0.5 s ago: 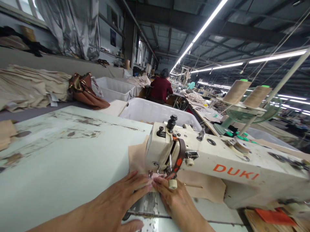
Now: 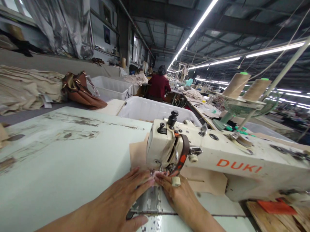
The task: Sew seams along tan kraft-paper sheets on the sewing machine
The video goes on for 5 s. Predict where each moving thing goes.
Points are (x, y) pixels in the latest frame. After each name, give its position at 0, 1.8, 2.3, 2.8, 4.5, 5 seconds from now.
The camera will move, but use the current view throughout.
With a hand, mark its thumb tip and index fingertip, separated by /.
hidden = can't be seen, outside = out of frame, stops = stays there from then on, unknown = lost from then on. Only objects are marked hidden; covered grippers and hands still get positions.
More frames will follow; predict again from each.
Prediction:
tan sheet with zipper: (194, 175) outside outside outside (191, 231) (195, 209)
right hand: (163, 182)/(153, 179) outside unknown

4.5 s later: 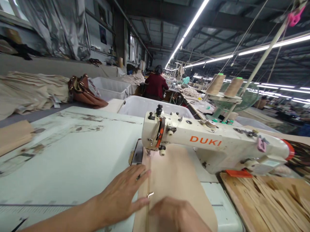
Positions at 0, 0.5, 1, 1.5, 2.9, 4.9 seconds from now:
tan sheet with zipper: (172, 184) (177, 174) (176, 171) (178, 177) (174, 199) (175, 169)
left hand: (144, 199)/(151, 174) (142, 203)/(151, 169) (141, 191)/(153, 167) (141, 195)/(147, 169) (150, 211)/(136, 225) (136, 193)/(149, 189)
right hand: (153, 205)/(150, 201) (153, 172)/(151, 161) (157, 169)/(151, 157) (156, 181)/(150, 168) outside (148, 177)/(144, 169)

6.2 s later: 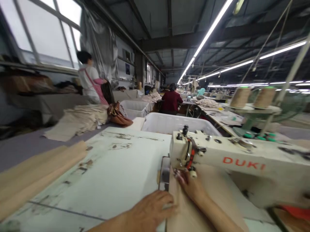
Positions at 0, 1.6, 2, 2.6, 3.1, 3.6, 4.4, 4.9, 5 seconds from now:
tan sheet with zipper: (206, 190) (209, 185) (210, 184) (194, 196) (191, 209) (212, 217) (212, 197) stops
left hand: outside/(181, 212) (169, 207)/(178, 183) (171, 206)/(179, 178) (174, 208)/(181, 179) (167, 186)/(172, 180) (166, 188)/(168, 175) (169, 203)/(174, 176) stops
right hand: (182, 176)/(180, 173) (186, 188)/(176, 179) (187, 187)/(177, 177) (188, 174)/(183, 175) (198, 189)/(198, 186) (181, 192)/(180, 177) (182, 192)/(178, 176) stops

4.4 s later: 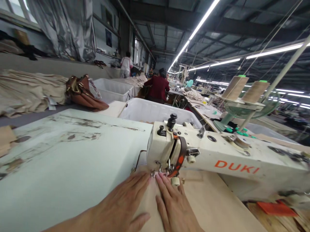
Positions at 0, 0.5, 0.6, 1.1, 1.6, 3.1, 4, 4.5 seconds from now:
tan sheet with zipper: (194, 203) (192, 204) (192, 204) (194, 208) (196, 215) outside outside outside
left hand: (141, 212)/(150, 180) (143, 209)/(151, 178) (143, 210)/(152, 178) (144, 211)/(152, 178) (145, 212)/(152, 179) outside/(126, 215) outside outside
right hand: (158, 196)/(156, 176) (159, 193)/(157, 175) (159, 193)/(157, 175) (160, 193)/(157, 175) (160, 192)/(159, 173) outside/(196, 229) outside outside

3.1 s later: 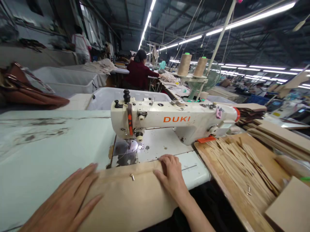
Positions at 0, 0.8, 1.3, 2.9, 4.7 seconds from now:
tan sheet with zipper: (126, 200) (126, 226) outside outside outside
left hand: (107, 194)/(109, 171) (133, 195)/(126, 205) (140, 201)/(128, 209) outside (50, 182)/(56, 186)
right hand: (159, 172)/(160, 163) (147, 179)/(151, 190) (143, 186)/(145, 189) unknown

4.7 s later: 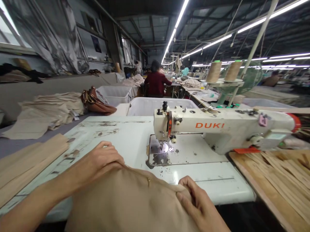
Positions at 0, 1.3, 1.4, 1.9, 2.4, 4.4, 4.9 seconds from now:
tan sheet with zipper: (131, 203) (120, 148) (119, 148) (104, 177) (104, 179) hidden hidden
left hand: (123, 161)/(124, 166) (137, 162)/(142, 153) (138, 167)/(143, 155) (119, 209)/(133, 194) unknown

